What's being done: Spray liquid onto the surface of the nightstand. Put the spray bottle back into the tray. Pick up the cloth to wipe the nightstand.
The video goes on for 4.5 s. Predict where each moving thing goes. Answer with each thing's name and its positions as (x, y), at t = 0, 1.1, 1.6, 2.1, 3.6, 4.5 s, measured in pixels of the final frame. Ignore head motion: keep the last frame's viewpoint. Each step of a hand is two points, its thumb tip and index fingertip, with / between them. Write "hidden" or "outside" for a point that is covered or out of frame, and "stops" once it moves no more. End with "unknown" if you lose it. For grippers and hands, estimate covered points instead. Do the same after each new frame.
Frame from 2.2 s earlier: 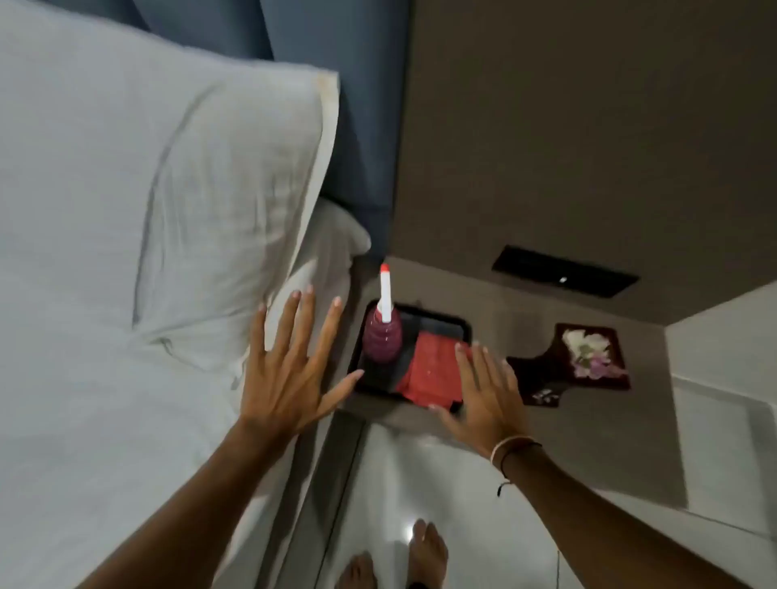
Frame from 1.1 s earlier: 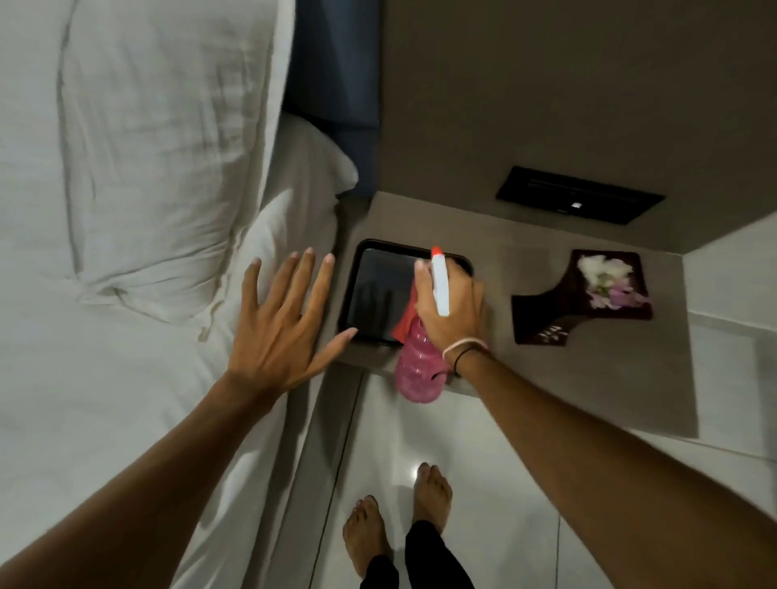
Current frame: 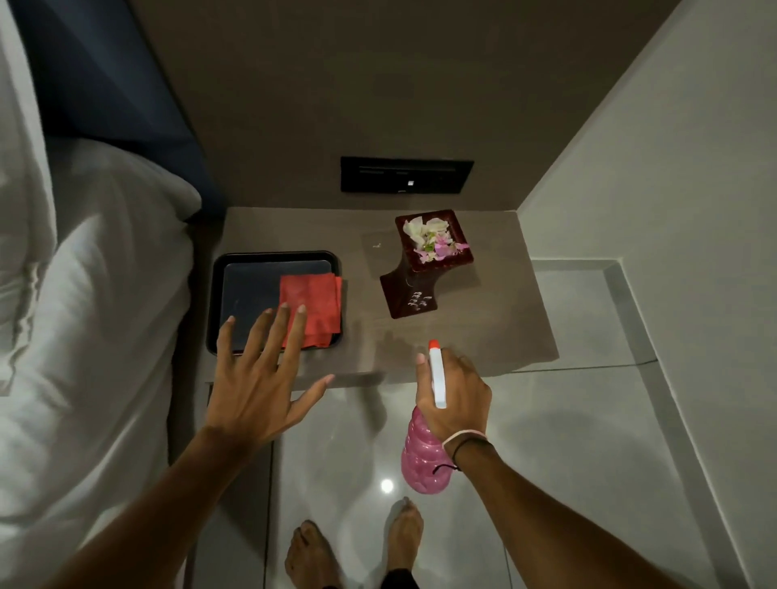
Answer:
pink spray bottle: (429, 435) (199, 274) (195, 283) (221, 261) stops
red cloth: (312, 307) (312, 307) (312, 307) (312, 303) (445, 358) (447, 306)
left hand: (326, 373)/(290, 313) (164, 339)/(101, 279) (190, 362)/(161, 332) (304, 312)/(287, 315) (461, 239)/(457, 206) (454, 219)/(462, 193)
right hand: (423, 355)/(428, 368) (193, 231)/(230, 224) (217, 287)/(234, 245) (375, 364)/(380, 338) (443, 358)/(446, 344) (435, 310)/(471, 290)

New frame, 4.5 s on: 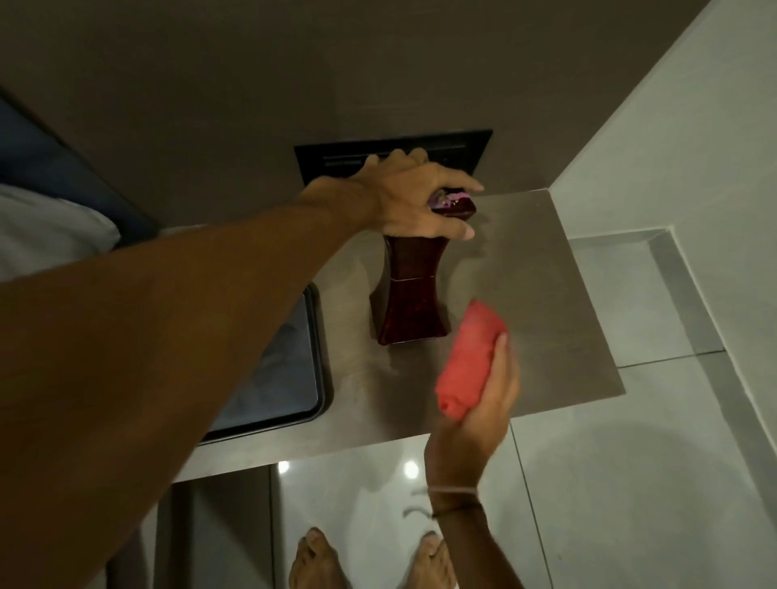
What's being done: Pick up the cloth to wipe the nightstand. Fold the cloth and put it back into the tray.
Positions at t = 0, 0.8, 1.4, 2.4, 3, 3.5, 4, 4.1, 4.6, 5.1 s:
red cloth: (470, 359) (462, 330) (420, 311) (455, 306) (421, 375) (338, 378) (417, 363) (391, 380) (379, 410) (267, 344)
left hand: (472, 232)/(480, 184) (475, 228)/(476, 175) (472, 232)/(475, 177) (479, 253)/(482, 195) (476, 290)/(484, 217) (479, 276)/(486, 203) (476, 254)/(483, 187) (479, 268)/(486, 196) (374, 304)/(346, 254) (250, 348)/(239, 331)
right hand: (453, 373)/(505, 339) (454, 367)/(480, 312) (367, 350)/(372, 345) (440, 284)/(438, 270) (437, 366)/(447, 353) (354, 370)/(347, 363) (391, 373)/(417, 337) (377, 388)/(379, 368) (389, 403)/(376, 369) (288, 333)/(296, 311)

